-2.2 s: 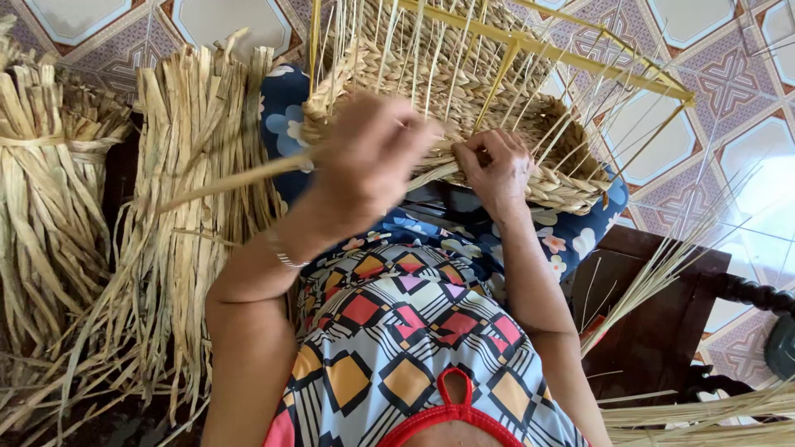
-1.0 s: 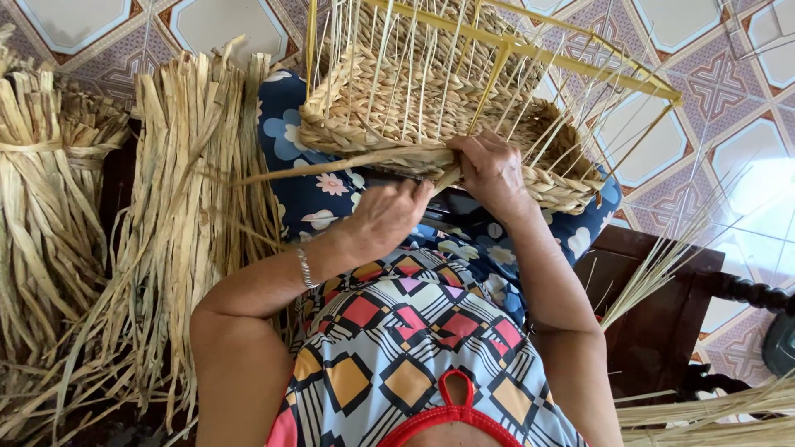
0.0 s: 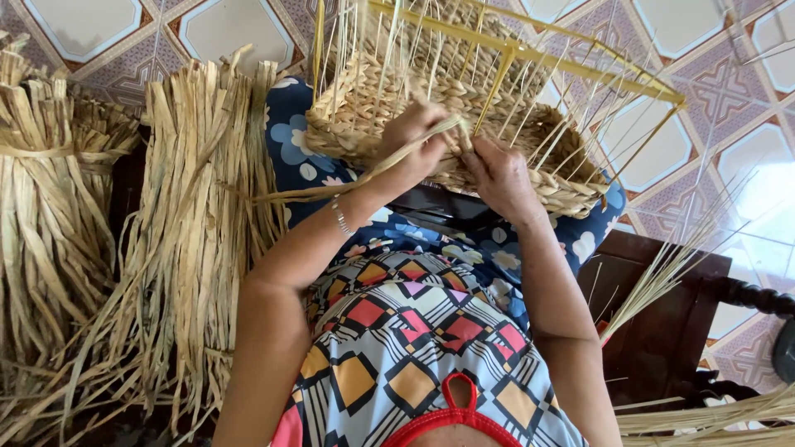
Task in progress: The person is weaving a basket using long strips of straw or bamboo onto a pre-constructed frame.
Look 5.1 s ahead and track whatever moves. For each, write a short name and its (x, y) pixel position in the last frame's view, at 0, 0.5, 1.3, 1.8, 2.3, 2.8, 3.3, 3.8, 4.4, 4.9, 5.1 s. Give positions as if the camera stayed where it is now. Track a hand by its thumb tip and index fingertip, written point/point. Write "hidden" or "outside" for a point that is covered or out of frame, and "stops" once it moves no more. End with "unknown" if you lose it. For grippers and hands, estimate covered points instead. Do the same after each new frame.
straw strip with orange tip: (354, 181) (322, 158) (315, 152) (265, 156) (261, 104) (267, 70) (319, 87) (335, 178) (311, 139) (283, 127) (285, 125)
left hand: (450, 124)/(448, 124) (439, 186)/(435, 152) (422, 211)/(418, 196) (421, 155)/(422, 140) (432, 163)/(426, 147) (422, 141)/(421, 143) (397, 145)/(392, 111) (385, 167)/(372, 167) (407, 186)/(393, 158) (413, 137)/(412, 128) (426, 169)/(428, 157)
right hand: (466, 154)/(471, 153) (456, 153)/(453, 146) (452, 131)/(454, 128) (449, 176)/(443, 147) (460, 145)/(460, 139) (463, 146)/(462, 137) (433, 154)/(436, 139) (447, 136)/(454, 144) (438, 129)/(431, 127) (429, 141)/(438, 145) (442, 139)/(442, 139)

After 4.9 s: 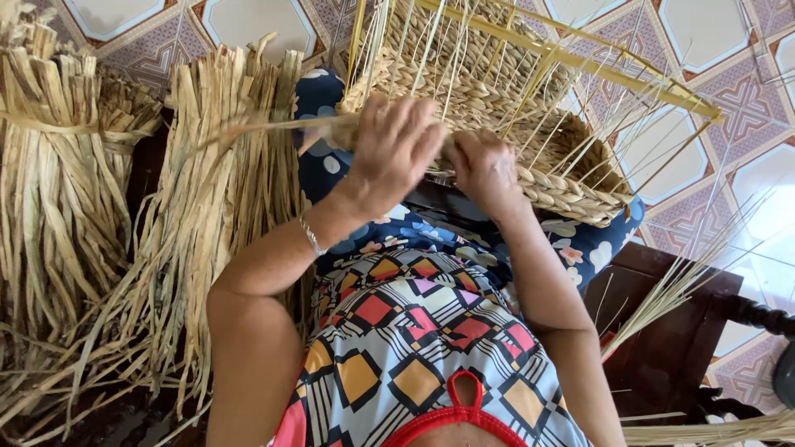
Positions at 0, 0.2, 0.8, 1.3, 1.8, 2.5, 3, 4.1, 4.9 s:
straw strip with orange tip: (304, 123) (306, 122) (363, 102) (384, 196) (386, 176) (312, 176) (342, 117) (353, 157) (314, 117)
left hand: (434, 139)/(434, 131) (445, 172)/(447, 160) (429, 166)/(435, 165) (399, 140)/(403, 132) (413, 181)/(397, 150) (373, 166)/(374, 162) (420, 129)/(424, 120) (383, 146)/(380, 134) (391, 115)/(386, 110)
right hand: (447, 144)/(455, 148) (461, 143)/(461, 142) (453, 142)/(457, 130) (444, 141)/(451, 145) (451, 124)/(456, 120) (447, 138)/(439, 127) (445, 144)/(444, 132) (433, 122)/(438, 124) (422, 139)/(425, 135)

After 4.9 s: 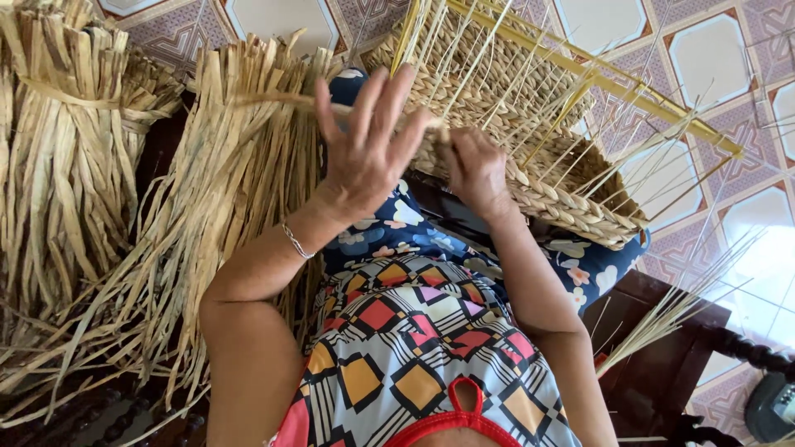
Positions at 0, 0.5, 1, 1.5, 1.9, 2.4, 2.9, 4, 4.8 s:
woven basket with yellow frame: (519, 124) (523, 123) (522, 121) (521, 122) (498, 123) (498, 118) (515, 119) (526, 120) (532, 118)
straw strip with orange tip: (342, 109) (364, 128) (394, 146) (378, 159) (350, 181) (346, 186) hidden (388, 140) (450, 89)
long tan straw strip: hidden hidden hidden hidden hidden (247, 146) (272, 149) (271, 152) (286, 190)
left hand: (422, 116)/(418, 110) (457, 107)/(451, 117) (425, 165)/(445, 158) (374, 140)/(381, 134) (309, 115)/(292, 133) (285, 84)/(288, 85) (424, 126)/(446, 111) (388, 142)/(384, 128) (431, 105)/(429, 114)
right hand: (443, 143)/(447, 140) (458, 147)/(457, 153) (457, 132)/(450, 130) (449, 124)/(450, 141) (449, 127)/(452, 128) (443, 133)/(449, 131) (453, 144)/(459, 147) (446, 130)/(439, 121) (454, 127)/(456, 119)

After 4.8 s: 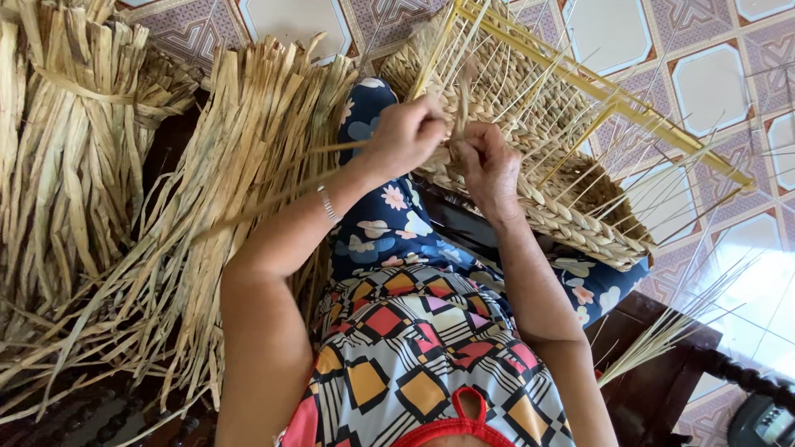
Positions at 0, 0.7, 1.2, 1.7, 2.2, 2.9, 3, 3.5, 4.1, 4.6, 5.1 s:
woven basket with yellow frame: (537, 139) (538, 140) (537, 141) (529, 140) (538, 142) (529, 140) (531, 138) (524, 140) (528, 152) stops
straw strip with orange tip: (460, 106) (386, 160) (336, 159) (325, 171) (389, 209) (386, 201) (384, 200) (341, 141) (427, 71) (457, 81) (436, 89)
long tan straw strip: (292, 192) (325, 219) (300, 215) (406, 54) (213, 133) (221, 111) (225, 109) (232, 110) (298, 195) (291, 215) (293, 224)
left hand: (440, 120)/(437, 129) (400, 147)/(394, 147) (380, 173)/(385, 162) (408, 126)/(419, 112) (414, 149)/(424, 155) (402, 126)/(385, 121) (407, 131)/(392, 125) (398, 140)/(399, 131) (414, 128)/(416, 121) (423, 116)/(436, 98) (416, 105)/(421, 96)
right hand: (461, 143)/(464, 135) (443, 132)/(450, 141) (438, 132)/(438, 126) (447, 138)/(444, 137) (440, 133)/(437, 127) (431, 121)/(449, 115) (430, 120)/(449, 111) (413, 148)/(410, 132) (439, 124)/(455, 105) (431, 119)/(430, 120) (422, 131)/(426, 127)

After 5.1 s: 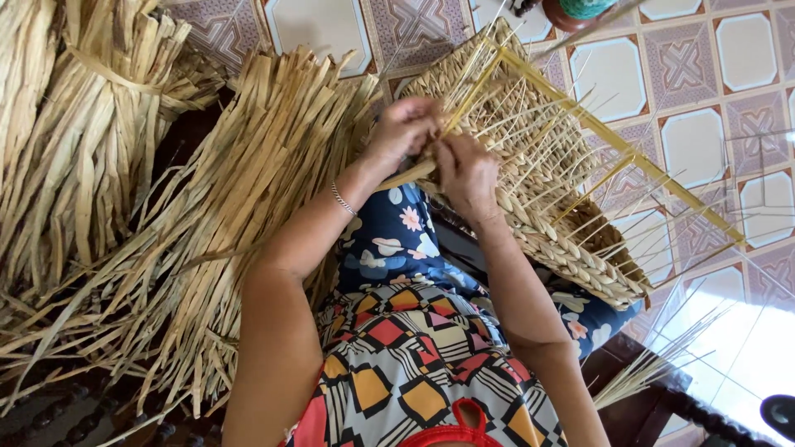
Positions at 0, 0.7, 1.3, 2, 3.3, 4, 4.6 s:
straw strip with orange tip: (460, 106) (391, 119) (368, 108) hidden (414, 69) (425, 82) (428, 64)
long tan straw strip: (304, 221) (293, 236) (292, 226) (296, 220) (528, 210) (487, 88) (502, 149)
left hand: (438, 118)/(443, 110) (379, 98)/(387, 106) (398, 117)/(401, 105) (442, 152)/(438, 144) (422, 121)/(412, 104) (438, 135)/(438, 128) (446, 128)/(440, 116)
right hand: (442, 144)/(446, 140) (431, 135)/(437, 126) (435, 141)/(433, 123) (434, 148)/(432, 126) (439, 149)/(445, 120) (483, 124)/(482, 124) (492, 191)/(485, 192)

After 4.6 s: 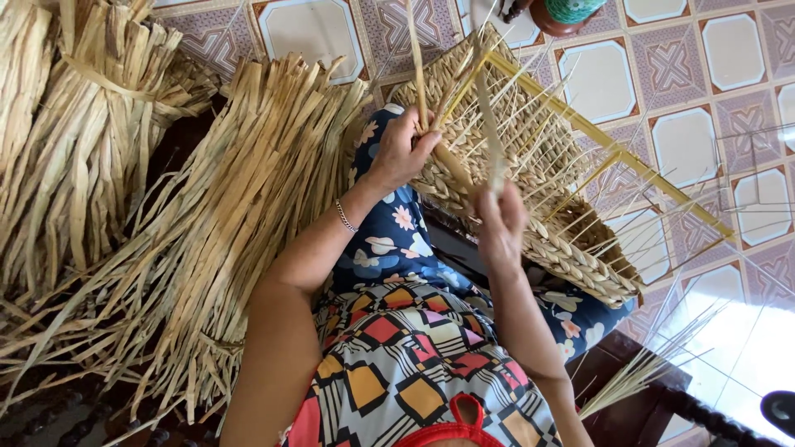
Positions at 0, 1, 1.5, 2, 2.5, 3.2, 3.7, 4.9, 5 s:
woven basket with yellow frame: (528, 171) (533, 175) (535, 173) (537, 168) (536, 171) (535, 167) (536, 166) (544, 166) (546, 164)
straw strip with orange tip: (417, 68) (369, 144) (384, 98) (470, 120) (460, 94) hidden hidden hidden hidden
long tan straw strip: (493, 149) (543, 97) (522, 107) (443, 251) (457, 285) (457, 285) (457, 285) (535, 262) (534, 263)
left hand: (438, 131)/(431, 119) (439, 148)/(440, 147) (443, 135)/(435, 139) (446, 137)/(441, 143) (445, 136)/(442, 125) (449, 155)/(441, 151) (459, 127)/(478, 122) (477, 163)/(477, 155) (467, 163)/(467, 158)
right hand: (486, 191)/(479, 192) (453, 151)/(474, 141) (454, 160)/(475, 151) (437, 215)/(440, 198) (460, 165)/(458, 149) (471, 152)/(486, 157) (471, 182)/(481, 185) (504, 174)/(508, 174) (492, 170)/(505, 168)

